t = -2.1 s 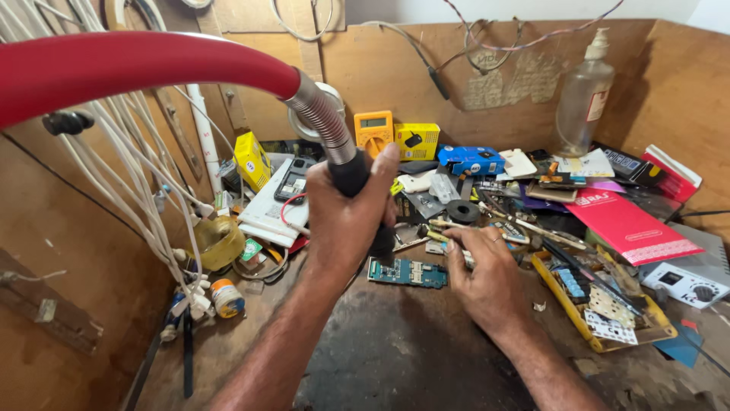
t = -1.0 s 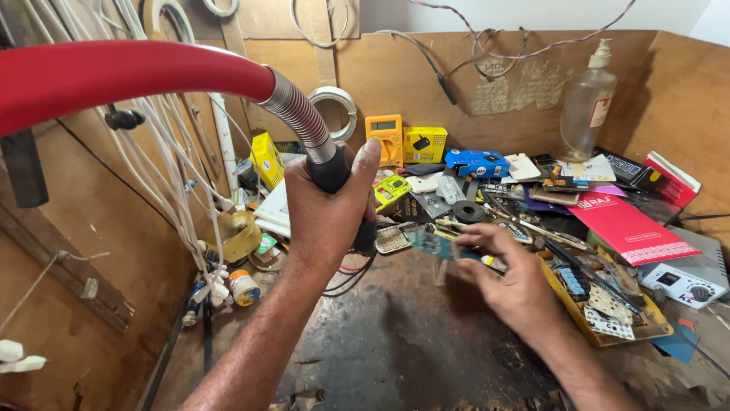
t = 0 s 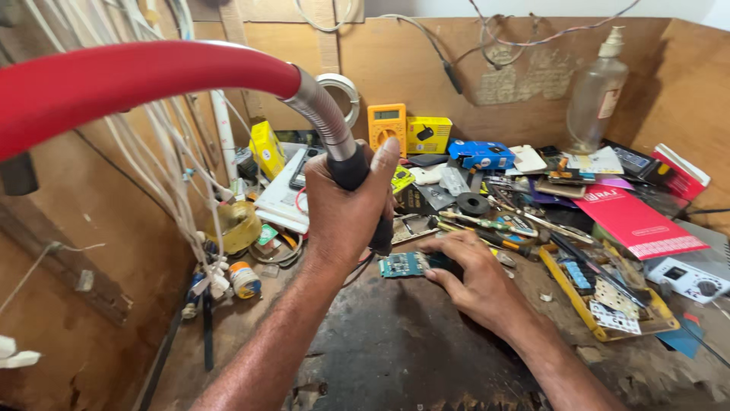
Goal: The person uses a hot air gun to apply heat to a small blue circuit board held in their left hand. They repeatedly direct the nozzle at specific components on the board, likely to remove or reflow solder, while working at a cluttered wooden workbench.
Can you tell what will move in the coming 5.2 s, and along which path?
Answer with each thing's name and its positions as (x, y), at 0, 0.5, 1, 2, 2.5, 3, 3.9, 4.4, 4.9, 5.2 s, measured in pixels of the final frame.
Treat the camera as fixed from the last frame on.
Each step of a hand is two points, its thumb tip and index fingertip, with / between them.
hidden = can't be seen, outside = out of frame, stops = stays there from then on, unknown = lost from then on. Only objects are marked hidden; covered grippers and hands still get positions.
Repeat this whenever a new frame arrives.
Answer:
hot air gun with red hose: (349, 169) (377, 165) (369, 164) (365, 154) (383, 165) (378, 156) (382, 163) (380, 153) (380, 160) (378, 163)
left hand: (398, 146)/(382, 188) (416, 150)/(407, 189) (414, 144)/(409, 179) (401, 140)/(399, 172) (420, 151)/(414, 183) (411, 143)/(403, 176) (417, 152)/(411, 182) (413, 141)/(406, 173) (416, 145)/(410, 177) (422, 146)/(411, 179)
right hand: (426, 277)/(422, 247) (454, 234)/(461, 223) (442, 238)/(452, 221) (442, 238)/(455, 224) (442, 236)/(455, 223) (424, 262)/(431, 236) (431, 251)/(437, 226) (437, 248)/(446, 227) stops

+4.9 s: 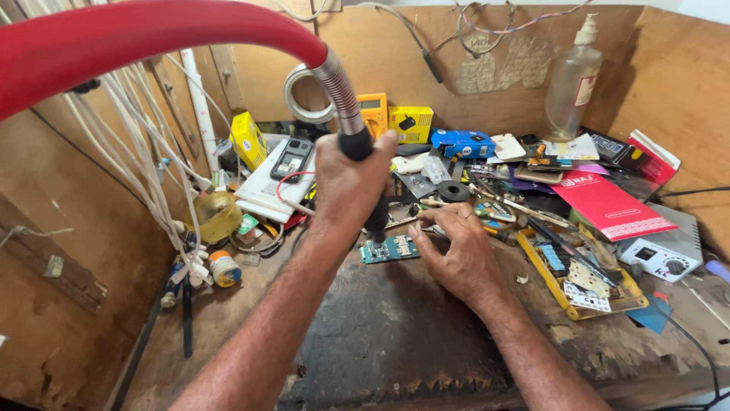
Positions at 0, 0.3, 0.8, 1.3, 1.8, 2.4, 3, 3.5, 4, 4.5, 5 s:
hot air gun with red hose: (356, 144) (354, 147) (354, 134) (351, 142) (348, 138) (352, 137) (341, 128) (355, 134) stops
left hand: (392, 129)/(387, 160) (397, 129)/(388, 162) (382, 124)/(380, 158) (389, 130)/(384, 160) (381, 129)/(380, 153) (387, 130)/(384, 159) (376, 122)/(375, 152) (384, 128)/(383, 159) (393, 129)/(387, 161) (384, 128)/(383, 155) (389, 133)/(390, 164)
right hand: (414, 233)/(422, 218) (415, 231)/(423, 215) (415, 231)/(423, 217) (415, 230)/(424, 215) (404, 259)/(408, 228) (408, 246)/(411, 216) (427, 221)/(434, 209) stops

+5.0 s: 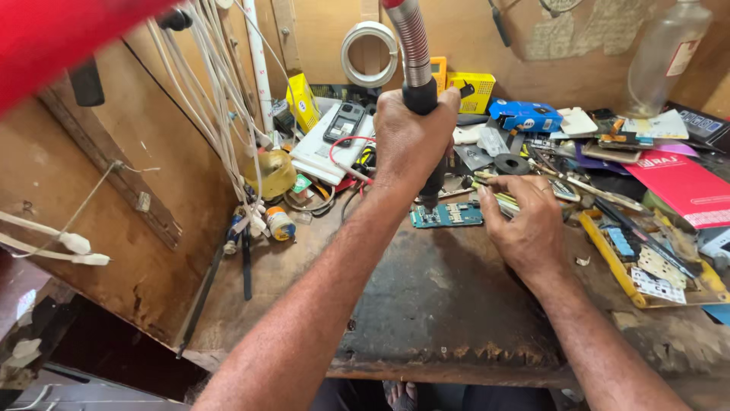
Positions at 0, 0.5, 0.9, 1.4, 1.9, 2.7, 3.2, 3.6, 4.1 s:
left hand: (457, 94)/(453, 128) (444, 79)/(444, 113) (446, 88)/(446, 123) (458, 84)/(454, 121) (452, 92)/(449, 122) (466, 88)/(459, 128) (461, 85)/(456, 121) (464, 83)/(457, 117) (456, 75)/(452, 107)

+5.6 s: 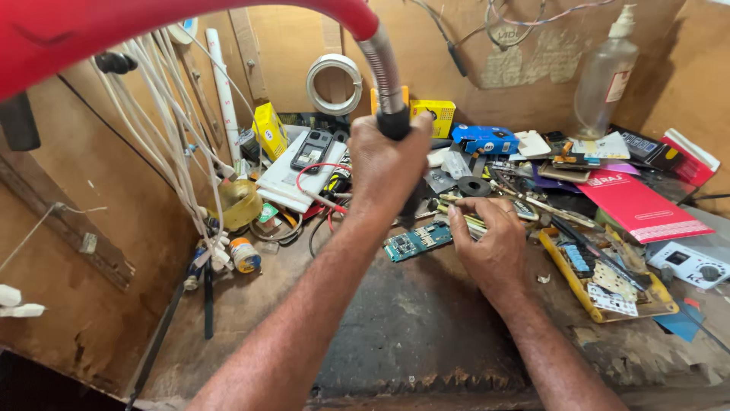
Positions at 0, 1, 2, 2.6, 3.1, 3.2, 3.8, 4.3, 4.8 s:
hot air gun with red hose: (394, 123) (399, 120) (383, 129) (394, 125) (402, 119) (392, 126) (378, 127) (398, 131) (386, 122)
left hand: (416, 118)/(413, 146) (425, 118)/(423, 150) (417, 121)/(416, 152) (429, 115)/(424, 149) (430, 110)/(424, 139) (432, 117)/(423, 150) (414, 117)/(408, 148) (435, 122)/(426, 156) (421, 114)/(415, 147)

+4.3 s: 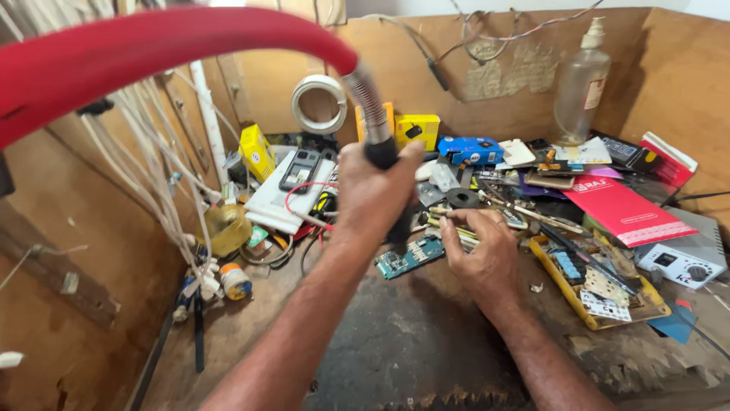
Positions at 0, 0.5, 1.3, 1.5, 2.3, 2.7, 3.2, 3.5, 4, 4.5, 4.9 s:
left hand: (416, 143)/(411, 176) (402, 136)/(399, 168) (415, 144)/(412, 174) (411, 140)/(408, 171) (410, 143)/(408, 175) (406, 142)/(403, 169) (423, 144)/(415, 175) (422, 144)/(418, 177) (409, 144)/(404, 172) (412, 148)/(409, 180) (404, 139)/(403, 174)

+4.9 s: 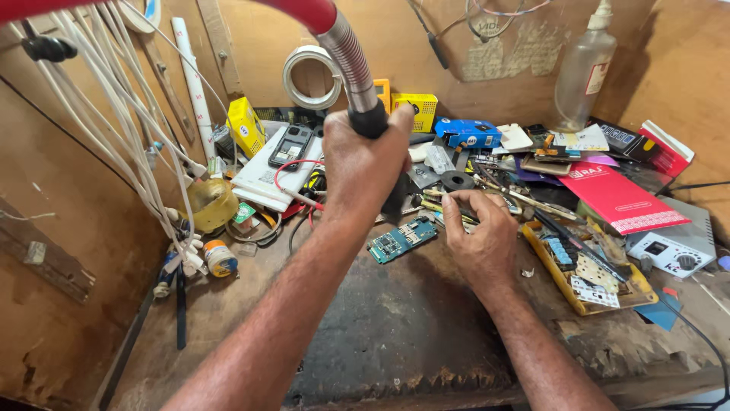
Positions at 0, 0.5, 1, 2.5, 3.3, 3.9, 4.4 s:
hot air gun with red hose: (368, 120) (365, 129) (359, 124) (373, 134) (374, 124) (372, 123) (374, 132)
left hand: (400, 114)/(398, 151) (409, 121)/(404, 153) (394, 115)/(393, 145) (409, 128)/(405, 160) (402, 121)/(400, 152) (404, 121)/(402, 154) (411, 121)/(409, 154)

